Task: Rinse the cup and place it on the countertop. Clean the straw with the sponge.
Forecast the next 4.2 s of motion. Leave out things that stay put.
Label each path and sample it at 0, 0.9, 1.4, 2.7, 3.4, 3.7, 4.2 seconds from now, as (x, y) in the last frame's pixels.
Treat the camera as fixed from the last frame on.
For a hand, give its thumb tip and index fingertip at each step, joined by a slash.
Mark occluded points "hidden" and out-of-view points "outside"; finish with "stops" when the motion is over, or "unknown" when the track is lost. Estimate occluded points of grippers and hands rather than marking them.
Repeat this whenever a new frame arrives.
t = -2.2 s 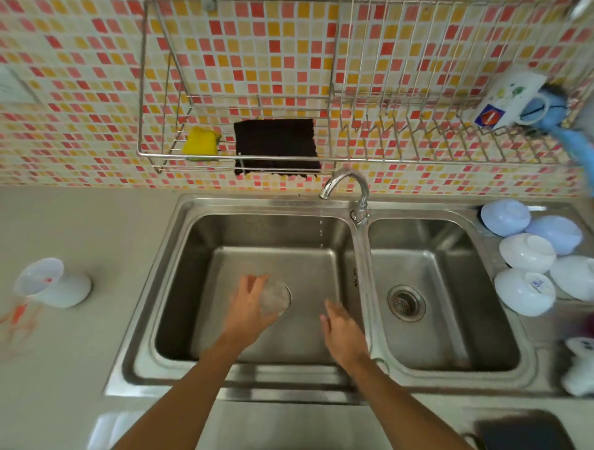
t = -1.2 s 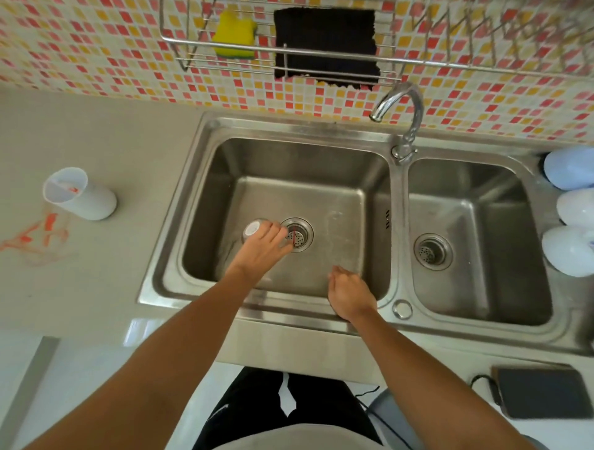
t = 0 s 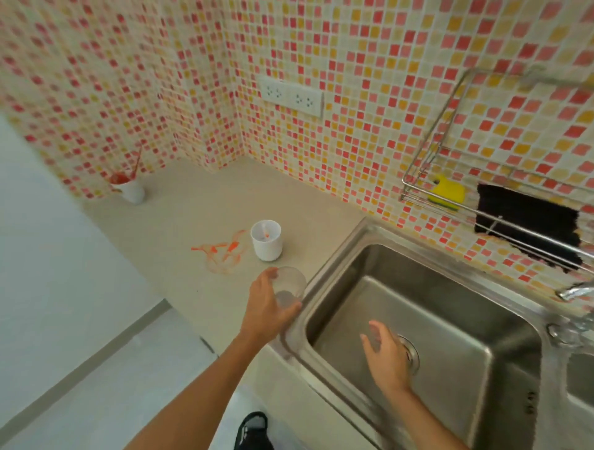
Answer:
clear plastic cup: (288, 287) (250, 260) (251, 267) stops
short white straw: (265, 232) (265, 232) (265, 232) (264, 232) (340, 222) (397, 230) (407, 227)
yellow and green sponge: (447, 193) (447, 193) (447, 193) (447, 193) (447, 193) (447, 193) (452, 164)
left hand: (304, 301)/(276, 268) (258, 272)/(246, 244) (257, 280)/(249, 250) (242, 243)/(255, 232) (332, 210)/(333, 210) (385, 216)/(388, 216) (396, 215)/(394, 220)
right hand: (362, 339)/(368, 328) (303, 277)/(308, 266) (297, 271)/(304, 262) (252, 239)/(274, 222) (388, 202)/(393, 189) (440, 178)/(444, 166) (451, 170)/(448, 161)

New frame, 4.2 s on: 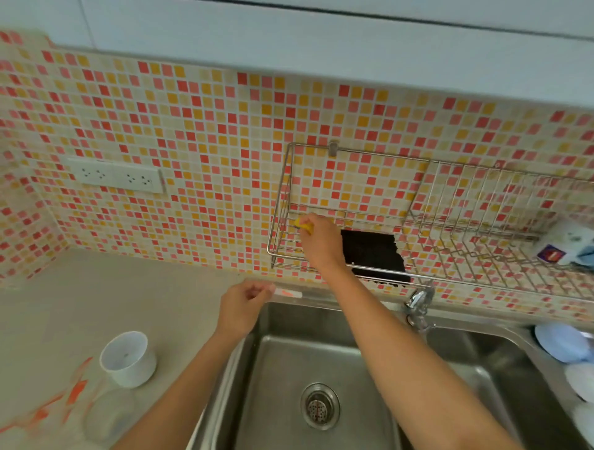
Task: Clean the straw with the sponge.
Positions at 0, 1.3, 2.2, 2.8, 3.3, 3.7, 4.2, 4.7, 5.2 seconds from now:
short white straw: (287, 292) (323, 322) (334, 314) (331, 316) (341, 324) (344, 320) (356, 327) (347, 339) (342, 338)
yellow and green sponge: (303, 225) (334, 326) (341, 314) (342, 317) (353, 330) (351, 330) (367, 330) (355, 334) (348, 340)
left hand: (273, 286)/(272, 290) (322, 317)/(324, 321) (339, 315)/(339, 311) (330, 314)/(335, 317) (344, 331)/(347, 320) (343, 317)/(346, 323) (345, 320)/(348, 330) (342, 333)/(341, 336) (343, 333)/(346, 341)
right hand: (304, 230)/(299, 222) (329, 341)/(329, 313) (346, 321)/(336, 299) (341, 329)/(336, 306) (353, 327)/(341, 311) (354, 347)/(351, 317) (369, 343)/(368, 315) (359, 345)/(354, 337) (350, 358)/(349, 331)

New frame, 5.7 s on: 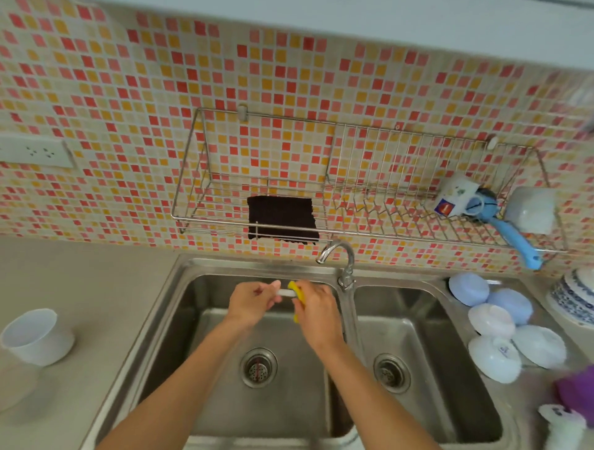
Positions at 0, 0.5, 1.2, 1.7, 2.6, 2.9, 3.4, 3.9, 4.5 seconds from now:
short white straw: (285, 292) (294, 290) (313, 284) (323, 278) (319, 277) (321, 285) (314, 280) (267, 310) (267, 310)
yellow and green sponge: (296, 297) (305, 290) (342, 291) (344, 289) (348, 303) (351, 305) (343, 313) (314, 295) (317, 294)
left hand: (278, 282)/(280, 298) (291, 292)/(289, 291) (307, 284)/(305, 281) (322, 275)/(321, 272) (320, 274)/(321, 270) (325, 269)/(319, 273) (307, 278)/(307, 273) (258, 311)/(254, 309) (259, 309)/(256, 307)
right hand: (295, 302)/(293, 286) (306, 299)/(302, 284) (342, 292)/(341, 289) (344, 289)/(341, 287) (350, 303)/(346, 296) (351, 305)/(347, 299) (343, 305)/(341, 301) (306, 282)/(299, 283) (309, 280)/(306, 289)

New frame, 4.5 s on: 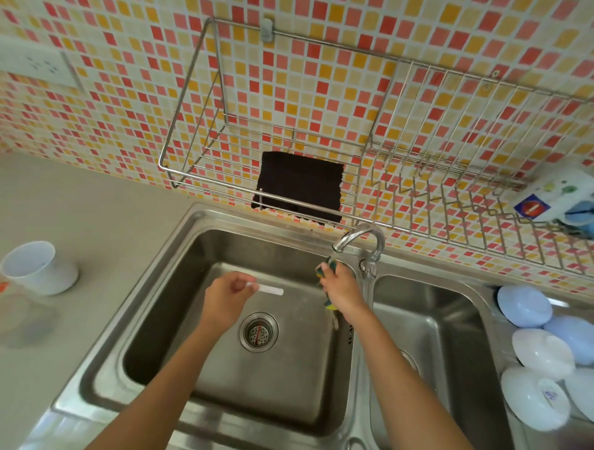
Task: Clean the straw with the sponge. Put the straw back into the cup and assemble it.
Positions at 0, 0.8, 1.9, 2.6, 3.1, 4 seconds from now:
white cup-shaped lid: (39, 268) (39, 268) (39, 268) (39, 268) (43, 266) (76, 269)
short white straw: (266, 289) (251, 280) (146, 217) (10, 223) (9, 260) (57, 246)
yellow and green sponge: (329, 281) (354, 278) (218, 158) (231, 166) stops
left hand: (257, 286)/(254, 283) (239, 273)/(235, 278) (130, 204)/(132, 205) outside (8, 255)/(10, 253) outside
right hand: (323, 263)/(317, 272) (352, 263)/(352, 271) (217, 145)/(229, 151) (98, 241)/(99, 222) (9, 286)/(25, 242) (38, 273)/(77, 245)

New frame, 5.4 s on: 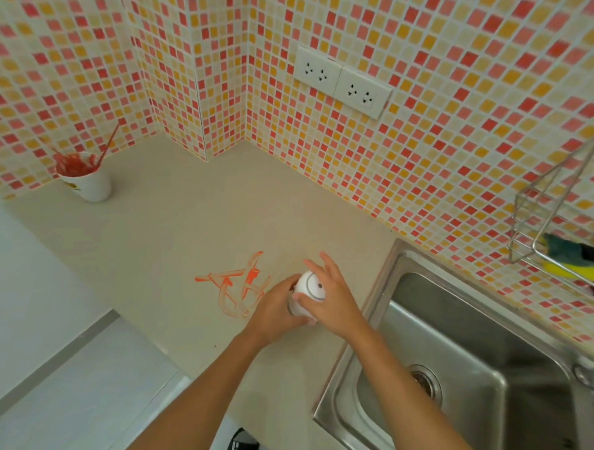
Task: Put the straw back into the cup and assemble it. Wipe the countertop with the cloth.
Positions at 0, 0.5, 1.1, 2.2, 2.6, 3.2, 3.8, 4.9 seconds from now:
white cup-shaped lid: (309, 291) (311, 290) (317, 300) (317, 300) (317, 300) (314, 293) (266, 223) (205, 184)
black cloth: (588, 252) (588, 252) (588, 252) (584, 262) outside (328, 349) (274, 348) (219, 290)
left hand: (316, 321)/(311, 279) (313, 322)/(307, 283) (364, 252)/(355, 213) outside (495, 290)/(456, 228) (323, 326)/(307, 270) (279, 251)/(258, 206) (221, 208)/(198, 170)
right hand: (291, 296)/(304, 258) (292, 295)/(313, 269) (486, 274)/(504, 251) outside outside (321, 364)/(327, 351) (245, 347)/(260, 314) (190, 284)/(199, 264)

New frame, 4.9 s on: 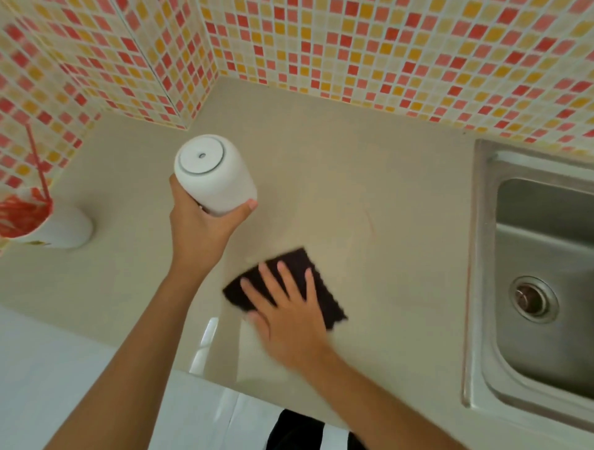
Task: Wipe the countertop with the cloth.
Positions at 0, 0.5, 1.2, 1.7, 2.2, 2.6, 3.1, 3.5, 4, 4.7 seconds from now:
white cup-shaped lid: (214, 174) (242, 157) (271, 133) (253, 160) (204, 200) (198, 188) (246, 169) (251, 142) (240, 150) (256, 142)
black cloth: (284, 290) (327, 273) (318, 246) (363, 308) (335, 261) (304, 319) (349, 308) (361, 235) (348, 177) (349, 196)
left hand: (253, 201)/(192, 157) (278, 186)/(224, 142) (303, 167)/(251, 115) (285, 193)/(232, 144) (244, 227)/(185, 186) (241, 212)/(180, 176) (282, 199)/(230, 155) (286, 173)/(232, 129) (276, 179)/(225, 135) (289, 173)/(240, 131)
right hand: (254, 307)/(251, 276) (298, 286)/(293, 256) (288, 244)/(295, 218) (333, 312)/(334, 281) (308, 241)/(328, 218) (267, 321)/(279, 281) (311, 314)/(320, 275) (329, 223)/(349, 200) (320, 163)/(338, 143) (319, 186)/(338, 164)

